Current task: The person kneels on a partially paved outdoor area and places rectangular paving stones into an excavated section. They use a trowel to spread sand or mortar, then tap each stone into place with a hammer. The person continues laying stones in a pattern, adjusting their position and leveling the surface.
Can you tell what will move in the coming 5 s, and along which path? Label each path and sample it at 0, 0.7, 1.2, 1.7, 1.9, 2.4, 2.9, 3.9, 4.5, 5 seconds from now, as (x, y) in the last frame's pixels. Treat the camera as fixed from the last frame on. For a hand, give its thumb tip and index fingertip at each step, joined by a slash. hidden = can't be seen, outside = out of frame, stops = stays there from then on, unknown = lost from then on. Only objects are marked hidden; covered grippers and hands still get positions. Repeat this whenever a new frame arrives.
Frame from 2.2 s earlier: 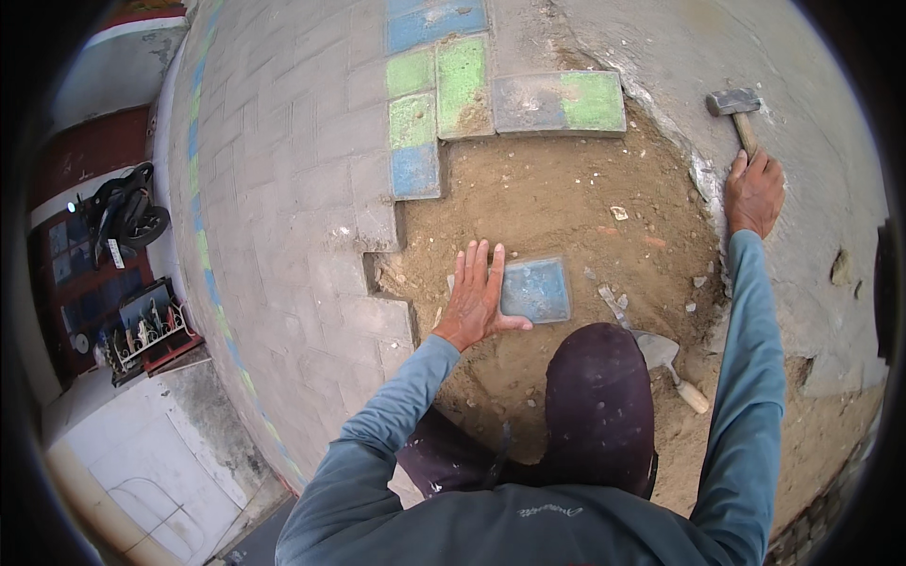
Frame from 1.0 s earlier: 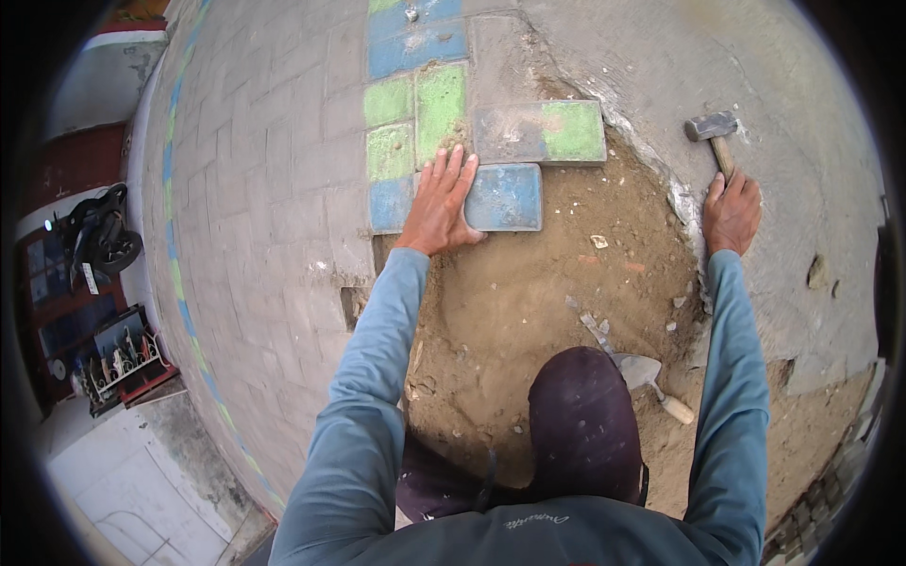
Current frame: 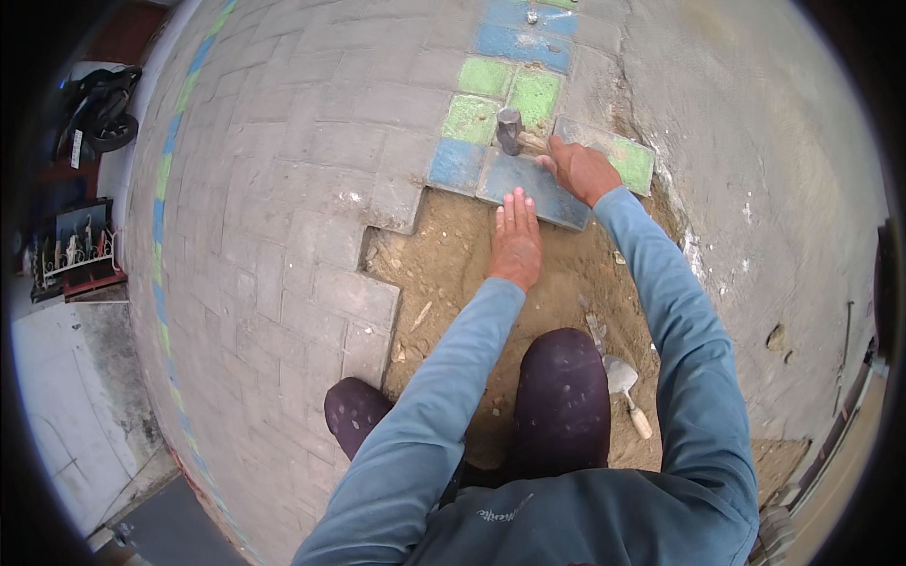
hammer with wooden handle: (529, 140) (508, 171) (605, 299) (616, 200) (579, 176) (562, 175) (533, 174) (501, 180) (525, 249) (532, 240)
left hand: (525, 236)/(524, 198) (380, 381)/(373, 354) (505, 212)/(488, 177) (515, 200)/(487, 166) (517, 199)/(491, 163) (520, 199)/(492, 163) (496, 209)/(481, 178) (392, 445)/(374, 424) stops
right hand: (541, 160)/(561, 155) (517, 187)/(539, 181) (596, 307)/(591, 317) (601, 222)/(612, 227) (581, 200)/(599, 200) (562, 201)/(578, 198) (542, 194)/(561, 191) (522, 201)/(532, 187) (549, 257)/(553, 246) (541, 249)/(559, 245)

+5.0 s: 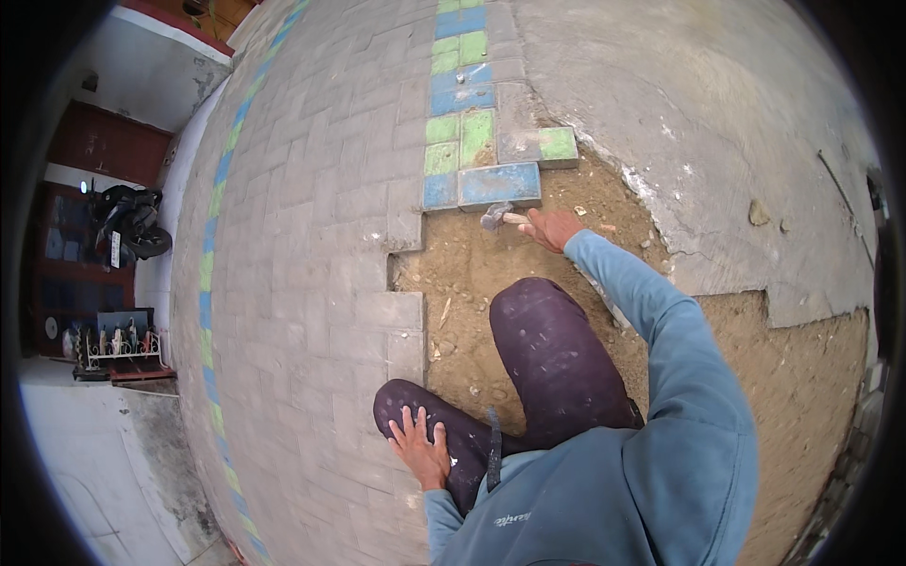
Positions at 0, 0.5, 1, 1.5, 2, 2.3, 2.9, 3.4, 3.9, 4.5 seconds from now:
hammer with wooden handle: (511, 218) (496, 171) (517, 179) (715, 227) (714, 236) stops
pointed trowel: (623, 315) (623, 315) (623, 315) (623, 315) (624, 303) (623, 214) (592, 288) (629, 259) (631, 258) (592, 228)
right hand: (523, 226)/(538, 222) (498, 177)/(516, 181) (523, 188)/(538, 193) (714, 255)/(722, 250) (651, 331)/(659, 324) (635, 249)/(648, 248) (620, 290)/(624, 273) (625, 279)/(615, 289) (628, 278)/(618, 289) (595, 249)/(592, 263)

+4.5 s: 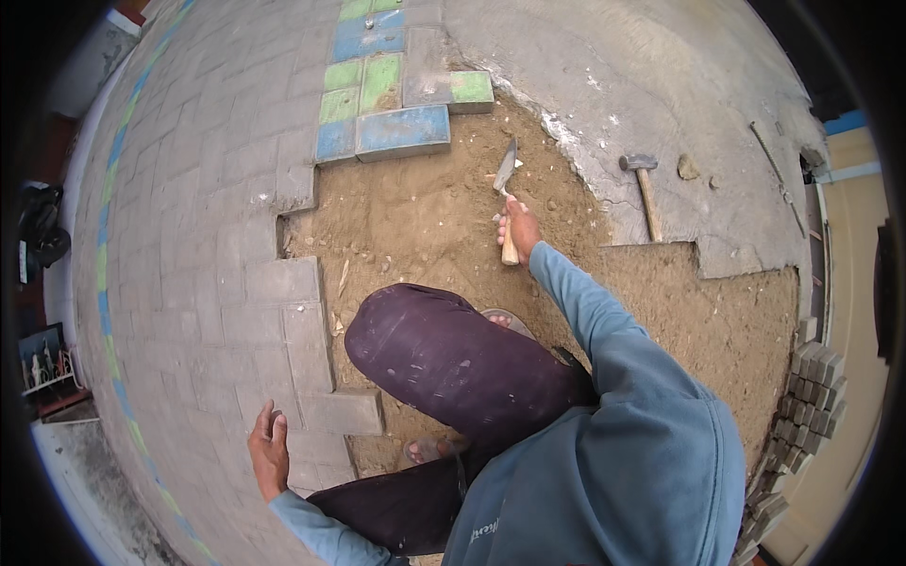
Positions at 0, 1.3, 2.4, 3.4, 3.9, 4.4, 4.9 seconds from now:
pointed trowel: (505, 175) (358, 210) (369, 179) (380, 215) (388, 241) (363, 258) (360, 239)
left hand: (280, 416)/(269, 402) (278, 427)/(262, 415) (276, 417)/(261, 405) (278, 409)/(262, 399) (271, 428)/(258, 419) stops
right hand: (509, 196)/(505, 212) (388, 198)/(387, 192) (386, 196)/(396, 186) (570, 305)/(566, 280) (425, 233)/(415, 217) (369, 257)/(378, 245) (369, 241)/(369, 224)

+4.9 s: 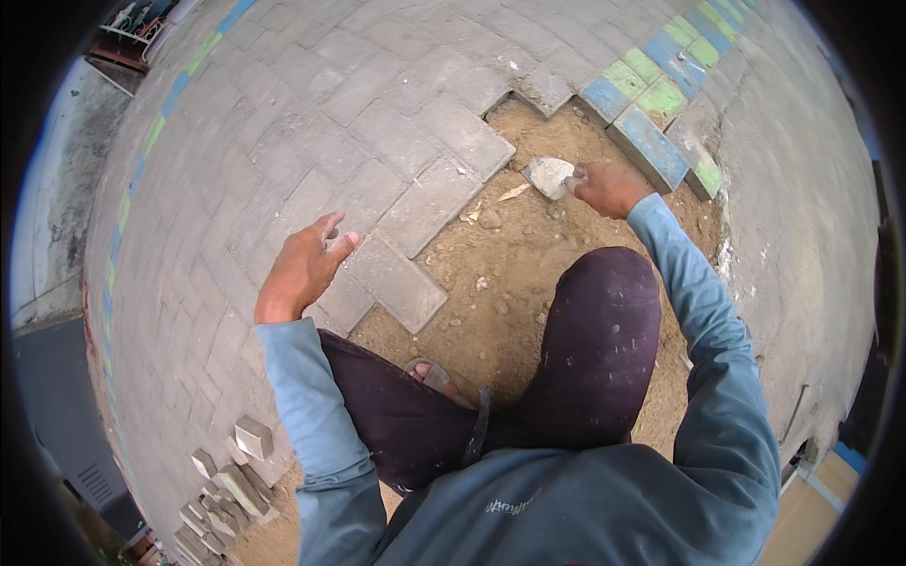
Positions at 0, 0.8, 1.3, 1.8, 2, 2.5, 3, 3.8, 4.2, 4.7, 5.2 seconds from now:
pointed trowel: (552, 177) (553, 185) (514, 300) (469, 239) (470, 207) (523, 173) (511, 199) (507, 299) (585, 202) (571, 179) (584, 163)
left hand: (355, 236)/(338, 213) (375, 228)/(359, 207) (371, 237)/(353, 217) (376, 227)/(354, 208) (374, 234)/(352, 214) (373, 237)/(356, 216) (373, 228)/(352, 210) (378, 232)/(354, 213) (388, 232)/(368, 209) (371, 237)/(353, 212) (351, 237)/(332, 215)
right hand: (577, 189)/(580, 178) (578, 224)/(584, 207) (566, 293)/(555, 285) (538, 236)/(515, 223) (535, 201)/(510, 190) (576, 188)/(559, 171) (558, 232)/(548, 208) (558, 298)/(555, 273) (607, 243)/(611, 228) (567, 210)/(573, 209) (562, 193)/(562, 196)

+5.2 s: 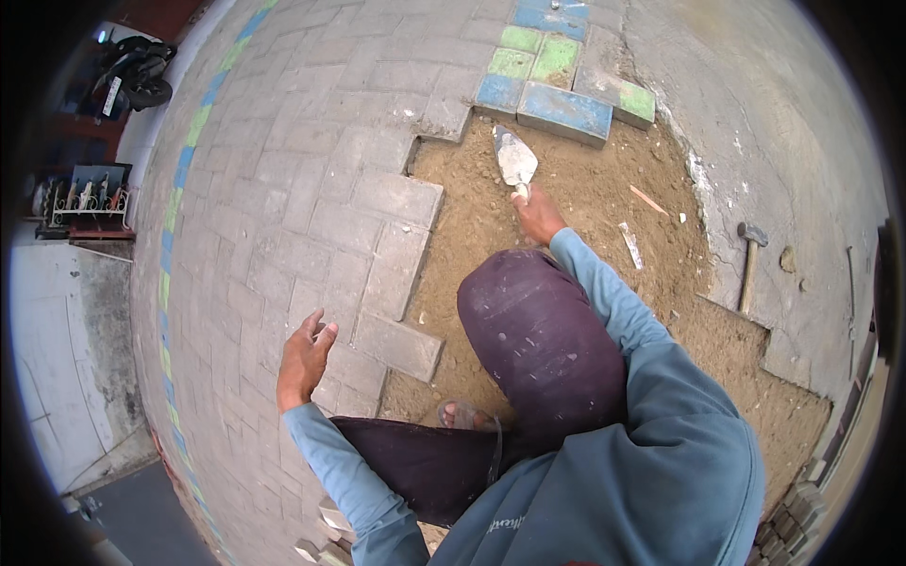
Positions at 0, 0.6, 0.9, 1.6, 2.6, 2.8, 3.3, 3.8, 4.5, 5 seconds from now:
pointed trowel: (517, 161) (502, 159) (473, 177) (453, 171) (618, 188) (541, 174) (557, 208) (619, 217) (691, 364) hidden
flat whitish scrap strip: (631, 246) (631, 246) (631, 246) (631, 246) (631, 246) (631, 246) (631, 246) (631, 246) (631, 246) (634, 197)
right hand: (509, 200)/(515, 202) (516, 177)/(516, 196) (486, 188)/(493, 202) (474, 177)/(477, 170) (621, 207)/(625, 216) (560, 193)/(563, 206) (563, 250)/(573, 244) (616, 257)/(625, 261) (693, 354)/(704, 345) (644, 196)/(652, 194)

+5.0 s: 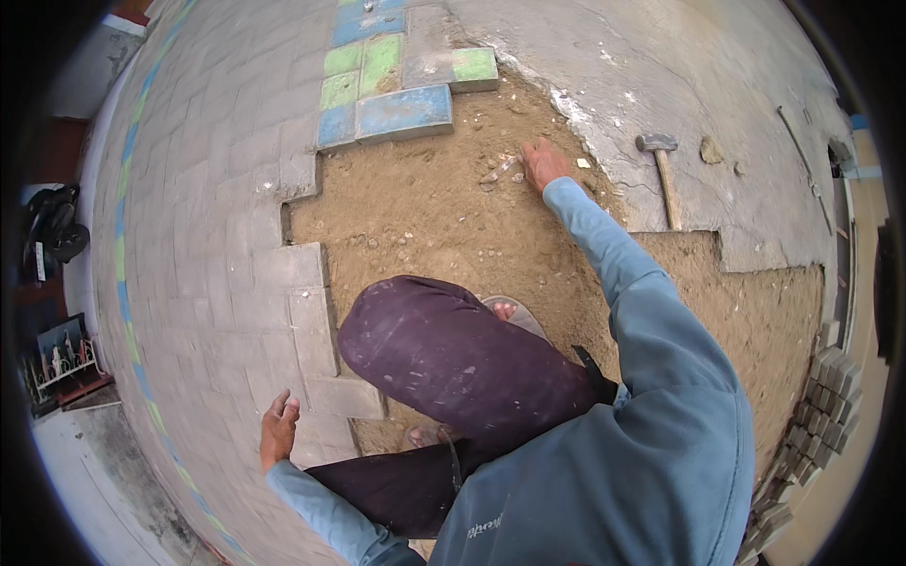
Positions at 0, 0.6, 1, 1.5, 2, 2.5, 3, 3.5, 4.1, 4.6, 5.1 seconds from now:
hammer with wooden handle: (662, 170) (662, 170) (662, 170) (662, 170) (662, 170) (638, 154) hidden hidden hidden hidden (655, 131)
flat whitish scrap strip: (507, 164) (543, 148) (488, 178) (600, 175) (691, 182) (753, 193) hidden hidden hidden hidden hidden
thin orange wood stick: (509, 169) (509, 169) (490, 187) (598, 190) (692, 202) (759, 218) hidden hidden hidden hidden hidden
green-topped paving stone: hidden hidden hidden hidden hidden hidden outside outside outside outside (375, 513)
left hand: (295, 401)/(287, 395) (297, 378)/(285, 366) (299, 375)/(291, 368) (303, 373)/(292, 364) (290, 378)/(279, 372) (270, 460)/(264, 454) (418, 512)/(409, 517) outside outside outside (388, 501)/(368, 513)
right hand: (518, 157)/(527, 151) (550, 143)/(544, 159) (495, 186)/(500, 176) (658, 158)/(664, 158) (730, 167)/(735, 163) (648, 132)/(659, 115) (526, 177)/(520, 173) (463, 240)/(461, 236) (424, 234)/(428, 229) (515, 162)/(522, 158) (690, 179)/(697, 179)

